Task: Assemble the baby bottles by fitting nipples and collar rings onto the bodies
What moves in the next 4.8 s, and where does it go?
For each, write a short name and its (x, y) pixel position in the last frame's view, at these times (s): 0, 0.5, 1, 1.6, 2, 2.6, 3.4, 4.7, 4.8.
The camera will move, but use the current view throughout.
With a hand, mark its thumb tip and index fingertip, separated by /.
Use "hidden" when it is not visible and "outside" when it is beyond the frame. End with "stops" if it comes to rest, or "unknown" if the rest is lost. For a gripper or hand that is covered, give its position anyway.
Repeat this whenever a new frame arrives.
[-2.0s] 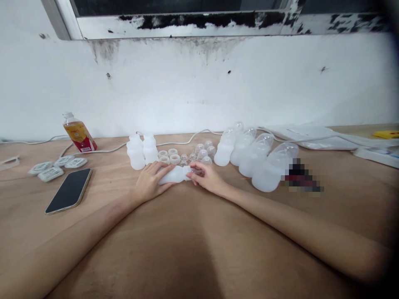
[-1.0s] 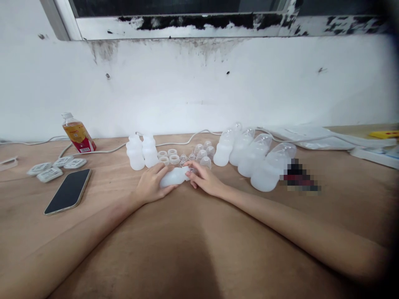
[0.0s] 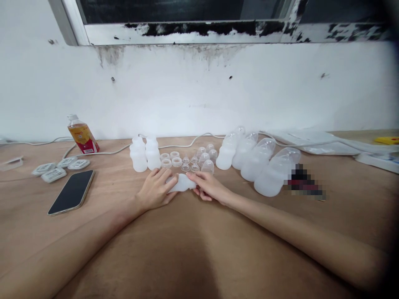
frosted baby bottle body: (181, 183) (171, 171) (168, 169) (168, 170) (174, 175) (176, 179) (179, 184) (234, 165) (233, 165)
collar ring with nipple: (193, 181) (184, 165) (178, 160) (179, 161) (187, 168) (190, 173) hidden hidden hidden
clear dome cap: (208, 167) (206, 167) (196, 177) (200, 163) (197, 165) (199, 171) (201, 170) (240, 142) (240, 142)
left hand: (177, 190)/(177, 177) (174, 181)/(168, 169) (171, 175)/(166, 167) (172, 176)/(167, 167) (176, 182)/(173, 167) (179, 187)/(176, 170) (185, 189)/(186, 176) (187, 195)/(187, 176) (187, 196)/(187, 178)
right hand: (187, 172)/(192, 184) (205, 165)/(204, 157) (197, 176)/(194, 170) (208, 161)/(204, 159) (203, 165)/(200, 160) (196, 178)/(192, 165) (196, 182)/(192, 164) (234, 150)/(240, 141) (236, 149)/(243, 141)

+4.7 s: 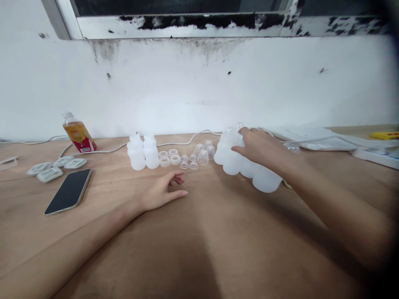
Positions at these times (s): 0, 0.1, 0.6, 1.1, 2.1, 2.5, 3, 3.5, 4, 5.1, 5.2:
translucent collar ring: (175, 159) (175, 159) (175, 159) (175, 159) (175, 159) (175, 161) (174, 179) (173, 170) (175, 171) (180, 176) (181, 178)
clear silicone nipple: (193, 164) (193, 164) (193, 164) (193, 164) (193, 164) (194, 164) (189, 179) (190, 170) (195, 165) (184, 174) (184, 176)
left hand: (186, 193)/(186, 174) (186, 193)/(186, 176) (183, 201)/(185, 178) unknown
right hand: (233, 147)/(239, 138) (234, 146)/(242, 138) (185, 201)/(181, 180) (185, 200)/(181, 180) (191, 181)/(187, 172) (195, 163)/(194, 161) (190, 184)/(187, 177) (190, 173)/(187, 167) (196, 166)/(194, 157) (187, 180)/(181, 178) (186, 181)/(182, 173)

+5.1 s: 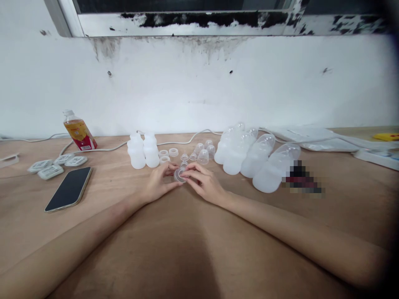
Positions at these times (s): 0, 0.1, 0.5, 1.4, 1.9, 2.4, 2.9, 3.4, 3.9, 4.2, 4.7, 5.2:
clear silicone nipple: (183, 173) (184, 175) (183, 175) (182, 175) (181, 176) (181, 177) (182, 182) (181, 181) (182, 181) stops
left hand: (182, 184)/(179, 172) (182, 185)/(180, 174) (183, 183)/(183, 170) (181, 175)/(183, 175) (179, 176)/(180, 176) (178, 178)/(179, 178) (178, 182)/(181, 180) (178, 183)/(179, 181) (177, 183)/(178, 181) (178, 180)/(178, 180) (176, 179)/(177, 179) (182, 180)/(181, 176)

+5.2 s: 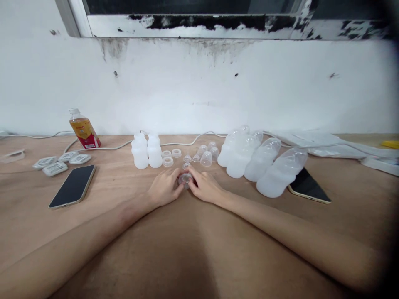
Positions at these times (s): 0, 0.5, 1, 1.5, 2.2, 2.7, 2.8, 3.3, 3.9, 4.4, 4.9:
translucent collar ring: (185, 179) (184, 178) (189, 169) (194, 166) (200, 162) (200, 159) (198, 159) (193, 171) stops
clear silicone nipple: (186, 180) (184, 176) (189, 168) (194, 165) (200, 161) (202, 159) (201, 159) (198, 169) stops
frosted baby bottle body: (155, 154) (155, 154) (159, 156) (171, 168) (174, 164) (181, 170) (182, 173) (179, 174) stops
left hand: (185, 182)/(184, 177) (155, 149)/(153, 137) (161, 151)/(157, 147) (179, 169)/(172, 154) (179, 173)/(176, 157) (183, 181)/(178, 165) (183, 182)/(179, 166) (182, 183)/(179, 167) (181, 183)/(179, 168) (181, 180)/(177, 165) (179, 179)/(180, 164)
right hand: (190, 180)/(184, 173) (190, 178)/(178, 172) (192, 167)/(185, 164) (196, 164)/(193, 153) (202, 157)/(200, 160) (203, 157)/(202, 155) (200, 161)/(201, 155) (194, 179)/(193, 165) (191, 179)/(192, 166) (193, 177)/(192, 163) (191, 172)/(193, 169)

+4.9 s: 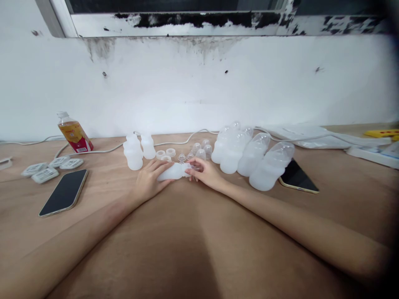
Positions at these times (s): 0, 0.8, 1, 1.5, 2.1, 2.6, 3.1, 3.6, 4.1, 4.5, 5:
translucent collar ring: (187, 169) (190, 173) (187, 167) (188, 169) (189, 175) (189, 177) (189, 178) (180, 162) (178, 160) (178, 160) (181, 164)
clear silicone nipple: (193, 169) (192, 166) (192, 166) (193, 168) (194, 175) (191, 169) (188, 163) (186, 158) (184, 155) (183, 156) (187, 161)
frosted baby bottle body: (173, 172) (176, 174) (172, 170) (173, 171) (174, 177) (177, 178) (177, 180) (168, 169) (167, 168) (167, 168) (169, 171)
clear dome cap: (201, 154) (201, 154) (201, 154) (201, 154) (201, 154) (201, 154) (201, 154) (200, 156) (188, 170) (193, 162) (193, 160)
left hand: (173, 179)/(174, 163) (174, 180)/(177, 166) (173, 177)/(173, 162) (174, 179)/(173, 162) (176, 187)/(176, 170) (174, 184)/(176, 171) (175, 187)/(175, 172) (172, 176)/(167, 161) (172, 174)/(167, 161) (172, 175)/(167, 160) (173, 178)/(169, 160)
right hand: (185, 170)/(187, 167) (190, 161)/(186, 175) (188, 171)/(185, 159) (187, 174)/(184, 162) (185, 182)/(183, 171) (184, 166)/(187, 178) (184, 168)/(187, 180) (198, 161)/(198, 149) (191, 163)/(187, 165) (197, 156)/(193, 159) (195, 160)/(194, 156)

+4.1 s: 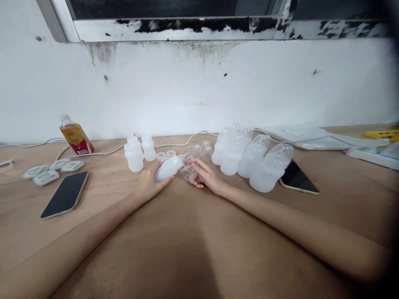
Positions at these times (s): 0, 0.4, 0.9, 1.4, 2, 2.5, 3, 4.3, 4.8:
translucent collar ring: (178, 162) (179, 162) (182, 166) (184, 168) (186, 170) (188, 171) hidden hidden hidden
clear silicone nipple: (184, 157) (184, 158) (187, 163) (189, 165) (192, 167) hidden hidden hidden hidden
frosted baby bottle body: (167, 169) (168, 170) (169, 173) (171, 173) (174, 177) (175, 187) (239, 180) (244, 171) (244, 171)
clear dome cap: (189, 172) (193, 164) (193, 162) (194, 165) (194, 167) (194, 163) (248, 153) (258, 146) (258, 146)
left hand: (172, 176)/(167, 163) (173, 177)/(167, 162) (174, 180)/(170, 162) (174, 182)/(169, 164) (178, 186)/(175, 169) (184, 186)/(186, 187) (186, 192)/(187, 182) (180, 199)/(179, 176) (171, 176)/(172, 164)
right hand: (192, 165)/(188, 166) (198, 158)/(194, 161) (195, 162)/(195, 158) (190, 169)/(190, 161) (189, 173)/(189, 164) (191, 176)/(186, 160) (243, 166)/(242, 156) (183, 191)/(176, 177) (182, 174)/(184, 162)

